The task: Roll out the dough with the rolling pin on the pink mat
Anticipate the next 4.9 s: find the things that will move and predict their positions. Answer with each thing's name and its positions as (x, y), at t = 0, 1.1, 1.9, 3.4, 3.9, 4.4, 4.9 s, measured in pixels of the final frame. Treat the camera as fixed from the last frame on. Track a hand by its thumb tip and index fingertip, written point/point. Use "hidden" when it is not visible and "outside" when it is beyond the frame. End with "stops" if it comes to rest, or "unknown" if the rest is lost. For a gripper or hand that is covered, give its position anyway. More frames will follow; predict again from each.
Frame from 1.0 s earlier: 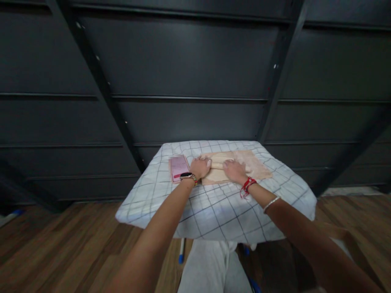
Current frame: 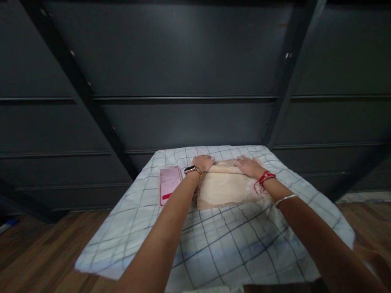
wooden rolling pin: (225, 169) (223, 178) (226, 165) (221, 177) (222, 165) (225, 163) (227, 172)
left hand: (213, 161)/(211, 163) (212, 170)/(210, 170) (214, 149)/(211, 153) (212, 170)/(209, 172) (212, 151)/(211, 154) (214, 147)/(212, 151) unknown
right hand: (236, 163)/(233, 162) (232, 180)/(237, 174) (231, 157)/(230, 157) (228, 181)/(229, 172) (227, 158)/(226, 159) (227, 152)/(229, 155) (230, 162)/(233, 161)

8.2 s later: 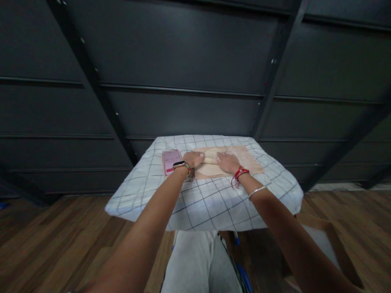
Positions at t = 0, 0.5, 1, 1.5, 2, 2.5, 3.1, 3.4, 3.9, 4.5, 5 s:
left hand: (203, 155)/(200, 159) (205, 148)/(205, 150) (208, 155)/(207, 151) (205, 149)/(206, 143) (208, 150)/(207, 145) (206, 155)/(208, 151) (205, 142)/(206, 139) (206, 150)/(208, 147) (204, 155)/(207, 152) (206, 145)/(207, 142) (204, 155)/(206, 155)
right hand: (216, 158)/(217, 154) (218, 150)/(216, 149) (216, 152)/(215, 150) (216, 150)/(216, 145) (216, 149)/(215, 145) (215, 160)/(214, 154) (217, 145)/(216, 141) (216, 152)/(216, 148) (216, 160)/(216, 155) (218, 147)/(216, 144) (215, 159)/(215, 156)

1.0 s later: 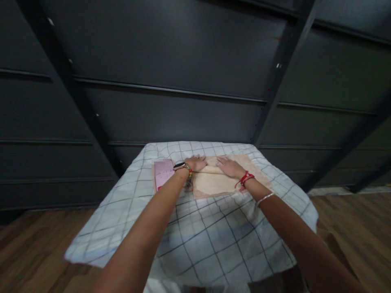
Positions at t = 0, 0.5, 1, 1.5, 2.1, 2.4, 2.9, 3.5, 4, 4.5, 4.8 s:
left hand: (208, 165)/(206, 160) (205, 160)/(205, 152) (208, 160)/(206, 154) (206, 167)/(208, 162) (205, 151)/(206, 147) (207, 161)/(208, 156) (205, 168)/(208, 163) (206, 154)/(207, 150) (205, 167)/(206, 166) (205, 165)/(203, 166) (205, 158)/(204, 159)
right hand: (218, 164)/(216, 160) (218, 162)/(217, 155) (218, 160)/(216, 154) (218, 174)/(216, 166) (219, 155)/(217, 149) (219, 163)/(217, 158) (220, 174)/(218, 167) (220, 157)/(217, 153) (218, 173)/(217, 167) (218, 170)/(217, 166) (218, 163)/(216, 162)

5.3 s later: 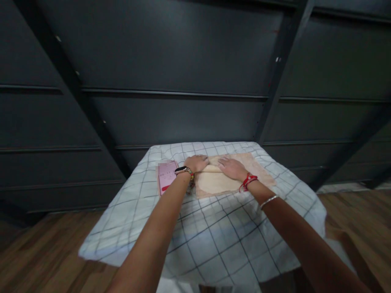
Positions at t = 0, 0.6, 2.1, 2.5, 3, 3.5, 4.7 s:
right hand: (219, 166)/(218, 164) (222, 173)/(220, 166) (224, 167)/(222, 163) (221, 179)/(219, 169) (222, 175)/(219, 168) (223, 171)/(221, 166) (222, 171)/(221, 165)

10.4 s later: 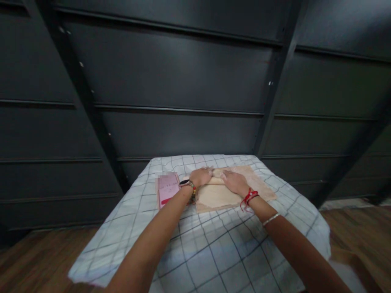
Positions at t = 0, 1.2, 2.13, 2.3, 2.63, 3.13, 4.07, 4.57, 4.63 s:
right hand: (222, 175)/(223, 176) (223, 175)/(221, 171) (223, 188)/(217, 178) (224, 185)/(220, 177) (224, 191)/(222, 181) (225, 172)/(223, 168) (225, 170)/(223, 170) (229, 176)/(227, 171) (228, 174)/(226, 169)

